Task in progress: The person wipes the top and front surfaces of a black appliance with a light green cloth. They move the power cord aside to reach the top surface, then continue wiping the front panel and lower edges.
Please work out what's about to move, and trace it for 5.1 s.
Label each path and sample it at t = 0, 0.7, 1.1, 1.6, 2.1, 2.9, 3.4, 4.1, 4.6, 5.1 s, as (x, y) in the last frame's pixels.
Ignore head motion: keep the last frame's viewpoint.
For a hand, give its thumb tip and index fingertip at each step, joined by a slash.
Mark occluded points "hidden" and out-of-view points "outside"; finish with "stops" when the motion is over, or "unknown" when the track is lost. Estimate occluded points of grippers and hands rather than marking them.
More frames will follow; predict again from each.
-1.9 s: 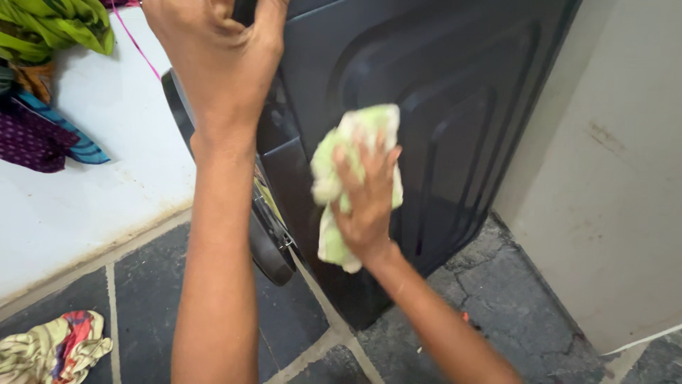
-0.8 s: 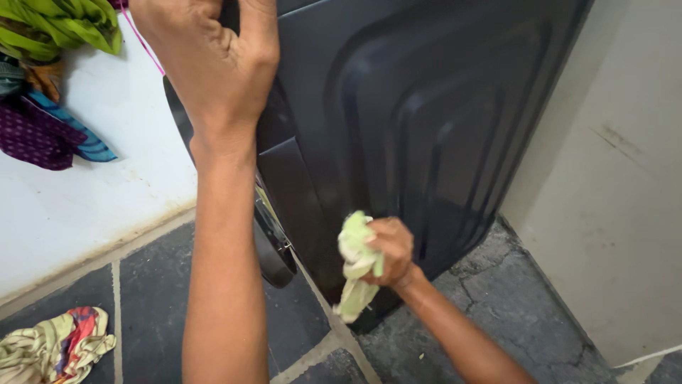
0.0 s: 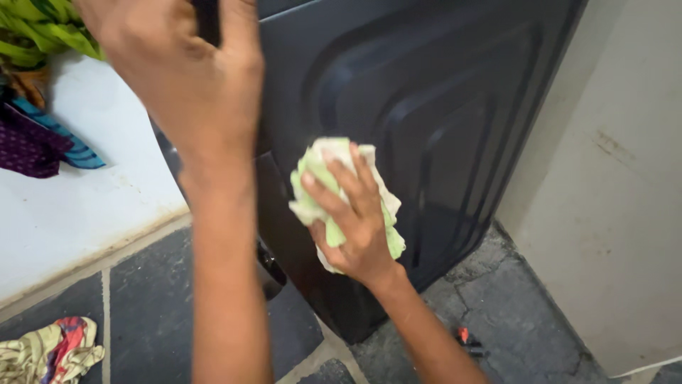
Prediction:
light green cloth: (343, 203) (379, 273) (395, 217) (404, 198) (404, 266) (423, 188) (445, 216) (500, 146) (450, 243) (494, 123)
left hand: outside/(185, 24) (236, 9)/(223, 9) (237, 12)/(226, 10) (223, 4)/(217, 5) (255, 25)/outside (392, 133)/(389, 81) (391, 142)/(390, 86) (394, 141)/(403, 80) (387, 141)/(393, 82) (385, 143)/(393, 81)
right hand: (318, 216)/(313, 182) (354, 282)/(347, 276) (388, 203)/(407, 177) (381, 194)/(396, 166) (383, 266)/(401, 252) (395, 177)/(417, 146) (466, 180)/(494, 166) (515, 116)/(542, 93) (486, 211)/(504, 207) (481, 98)/(517, 64)

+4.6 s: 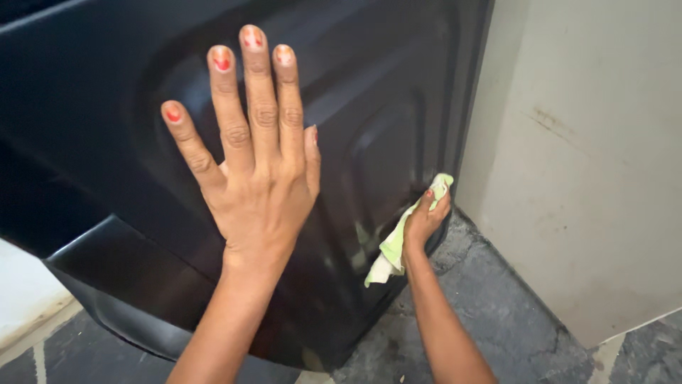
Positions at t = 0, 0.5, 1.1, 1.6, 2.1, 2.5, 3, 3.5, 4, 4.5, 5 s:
light green cloth: (405, 229) (408, 100) (438, 136) (411, 217) (452, 114) (423, 205) (382, 260) (353, 263) (359, 297) (329, 324) (355, 332)
left hand: (296, 145)/(276, 76) (293, 148)/(274, 75) (284, 143)/(281, 75) (293, 136)/(287, 63) (303, 123)/(292, 51) (319, 118)/(306, 52) (322, 118)/(299, 42) (319, 249)/(297, 212) (302, 332)/(246, 342) (299, 383)/(226, 356) (293, 383)/(230, 351)
right hand: (430, 190)/(446, 181) (388, 76)/(416, 33) (456, 96)/(469, 84) (431, 182)/(449, 170) (461, 91)/(482, 58) (448, 177)/(458, 169) (408, 229)/(422, 225) (323, 296)/(323, 263) (344, 321)/(333, 321) (306, 359)/(296, 362) (355, 355)/(333, 360)

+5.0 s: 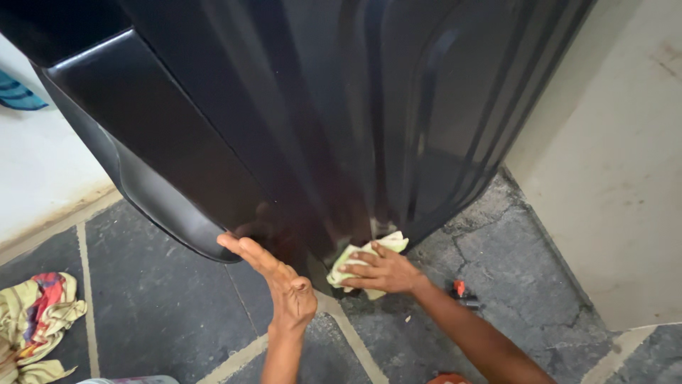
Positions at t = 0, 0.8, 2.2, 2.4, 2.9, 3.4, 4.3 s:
light green cloth: (365, 262) (343, 245) (439, 223) (410, 239) (354, 277) (367, 211) (307, 215)
left hand: (299, 283)/(242, 240) (324, 241)/(239, 231) (323, 232)/(224, 230) (339, 229)/(243, 232) (328, 232)/(252, 235) (308, 247)/(254, 236) (269, 282)/(212, 257)
right hand: (361, 284)/(339, 282) (322, 275)/(314, 267) (453, 193)/(453, 189) (425, 214)/(422, 209) (370, 253)/(372, 244) (349, 215)/(392, 178) (277, 234)/(265, 222)

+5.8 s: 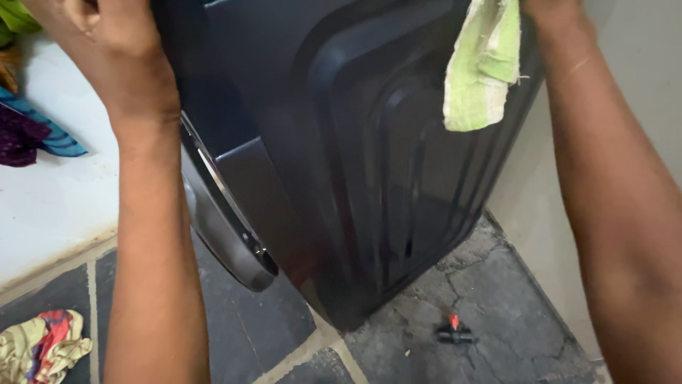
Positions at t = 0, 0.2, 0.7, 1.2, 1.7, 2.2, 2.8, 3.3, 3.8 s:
light green cloth: (483, 64) (479, 65) outside outside hidden hidden hidden hidden hidden
left hand: outside/(103, 6) outside/(102, 7) (86, 64)/(99, 13) (9, 131)/(39, 105) unknown
right hand: (467, 4)/(474, 6) (472, 18)/(483, 13) outside outside outside unknown

